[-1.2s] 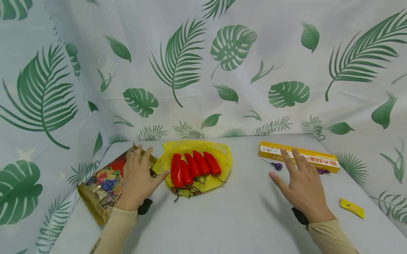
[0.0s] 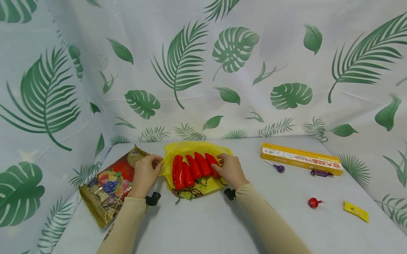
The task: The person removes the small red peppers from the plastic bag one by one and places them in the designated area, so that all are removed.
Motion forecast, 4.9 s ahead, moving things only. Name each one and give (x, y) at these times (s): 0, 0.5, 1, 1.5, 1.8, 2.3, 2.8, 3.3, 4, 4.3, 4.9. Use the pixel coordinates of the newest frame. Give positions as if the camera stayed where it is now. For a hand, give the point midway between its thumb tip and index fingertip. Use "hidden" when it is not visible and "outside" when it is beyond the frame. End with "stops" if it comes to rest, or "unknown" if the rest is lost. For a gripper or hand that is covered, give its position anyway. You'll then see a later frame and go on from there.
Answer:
red chili pepper: (212, 164) (211, 163) (210, 162) (219, 172) (230, 178) (257, 183) (270, 180) (271, 177) (267, 170) (273, 177) (273, 177)
right hand: (221, 162) (219, 164) (219, 163) (228, 171) (240, 177) (266, 183) (279, 182) (282, 181) (268, 171) (254, 170) (222, 166)

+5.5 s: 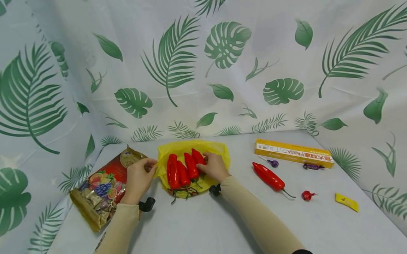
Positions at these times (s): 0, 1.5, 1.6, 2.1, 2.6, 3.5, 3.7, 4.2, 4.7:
red chili pepper: (199, 160) (238, 176) (242, 179) (256, 181) (258, 182) (263, 183) stops
right hand: (207, 159) (246, 178) (250, 180) (264, 183) (267, 182) (226, 168) (215, 167) (199, 166) (196, 166)

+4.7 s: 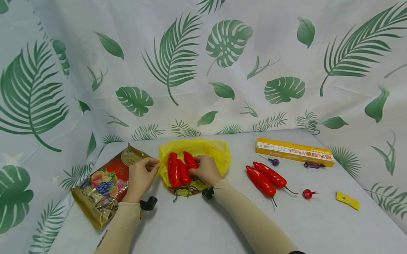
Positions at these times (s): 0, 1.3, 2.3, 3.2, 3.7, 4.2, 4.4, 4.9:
red chili pepper: (190, 162) (223, 168) (248, 182) (253, 183) stops
right hand: (197, 165) (230, 170) (257, 183) (228, 172) (190, 167) (181, 166) stops

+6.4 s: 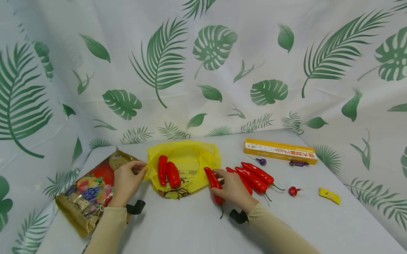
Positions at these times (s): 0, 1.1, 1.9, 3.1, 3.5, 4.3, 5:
red chili pepper: (214, 186) (230, 183) (240, 184) stops
red chili pepper: (173, 175) (173, 175) (173, 175) (171, 171) (179, 170) (201, 186) (224, 187)
right hand: (218, 180) (236, 184) (197, 173) (177, 173) (186, 171) (209, 186) (230, 189)

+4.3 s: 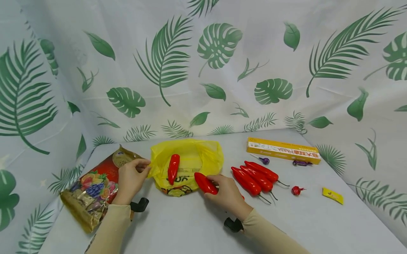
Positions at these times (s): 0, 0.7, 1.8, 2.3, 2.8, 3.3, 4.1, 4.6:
red chili pepper: (206, 184) (228, 185) (232, 185) stops
red chili pepper: (174, 169) (174, 169) (174, 169) (175, 166) (171, 165) (171, 167) (193, 179) (217, 191)
right hand: (212, 185) (234, 187) (200, 172) (182, 164) (177, 166) (179, 168) (198, 180) (218, 192)

